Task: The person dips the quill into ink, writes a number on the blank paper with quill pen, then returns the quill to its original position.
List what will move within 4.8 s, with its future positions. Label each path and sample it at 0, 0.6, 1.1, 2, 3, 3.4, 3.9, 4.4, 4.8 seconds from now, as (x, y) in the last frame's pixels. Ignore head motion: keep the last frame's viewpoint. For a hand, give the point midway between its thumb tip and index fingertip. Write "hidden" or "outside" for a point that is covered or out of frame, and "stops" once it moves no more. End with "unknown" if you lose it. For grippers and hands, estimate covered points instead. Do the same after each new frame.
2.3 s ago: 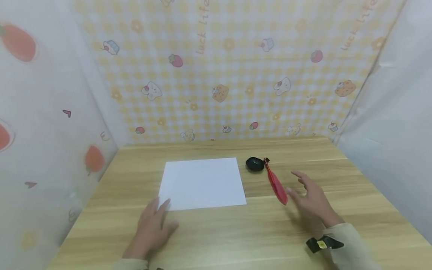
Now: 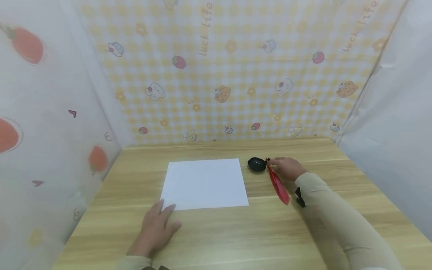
red feather quill pen: (277, 183) (278, 183) (279, 184) (276, 182) (275, 170) (279, 163) (285, 155) (285, 150) (283, 149)
right hand: (269, 170) (268, 171) (269, 172) (272, 169) (269, 162) (269, 158) (268, 156) stops

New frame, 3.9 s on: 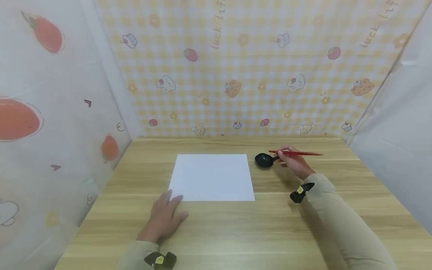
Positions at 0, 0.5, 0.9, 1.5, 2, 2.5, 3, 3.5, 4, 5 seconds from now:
red feather quill pen: (294, 153) (294, 148) (292, 147) (285, 147) (282, 146) (280, 146) (280, 146) (282, 143) (276, 143) (261, 145)
right hand: (276, 153) (274, 152) (273, 152) (270, 154) (269, 155) (267, 157) (267, 156) (264, 153) (258, 151) (242, 155)

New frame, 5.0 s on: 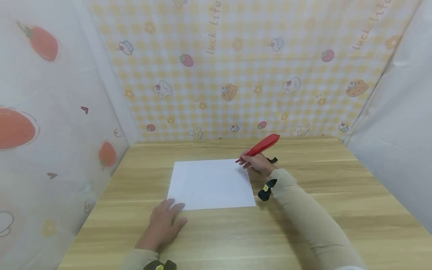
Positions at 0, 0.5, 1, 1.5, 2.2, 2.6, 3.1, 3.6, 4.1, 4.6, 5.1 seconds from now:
red feather quill pen: (258, 148) (249, 151) (243, 151) (237, 152) (230, 153) (226, 154) stops
left hand: (182, 212) (187, 217) stops
right hand: (239, 157) (231, 161) (225, 161) (220, 161) (213, 162) (211, 162) stops

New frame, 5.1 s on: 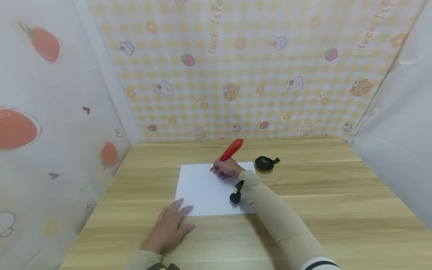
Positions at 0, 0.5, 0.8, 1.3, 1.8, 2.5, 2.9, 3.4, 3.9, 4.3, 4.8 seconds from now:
red feather quill pen: (227, 154) (227, 155) (228, 156) (228, 157) (227, 158) (227, 160) (227, 161) (228, 163) stops
right hand: (212, 166) (212, 167) (212, 169) (212, 170) (212, 172) (211, 174) (212, 176) (213, 179) (213, 181) stops

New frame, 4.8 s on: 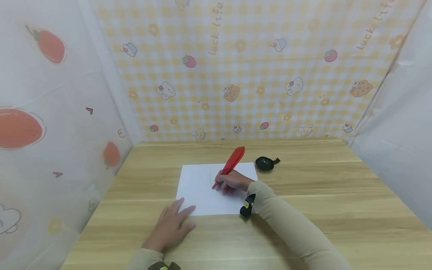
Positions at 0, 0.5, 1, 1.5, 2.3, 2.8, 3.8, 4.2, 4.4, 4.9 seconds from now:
red feather quill pen: (229, 167) (230, 169) (232, 171) (234, 173) (235, 174) (237, 174) (240, 172) (241, 171) stops
right hand: (214, 182) (216, 185) (217, 189) (219, 192) (223, 195) (225, 194) (229, 192) (230, 191) stops

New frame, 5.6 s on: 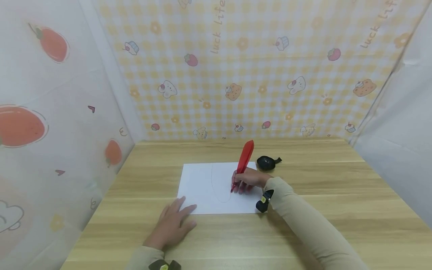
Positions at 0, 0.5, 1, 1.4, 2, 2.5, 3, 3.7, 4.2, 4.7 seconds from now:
red feather quill pen: (242, 165) (242, 163) (242, 162) (242, 161) (238, 161) (236, 161) (234, 162) (231, 164) stops
right hand: (231, 183) (230, 181) (229, 178) (228, 176) (224, 175) (221, 176) (219, 177) (216, 178) stops

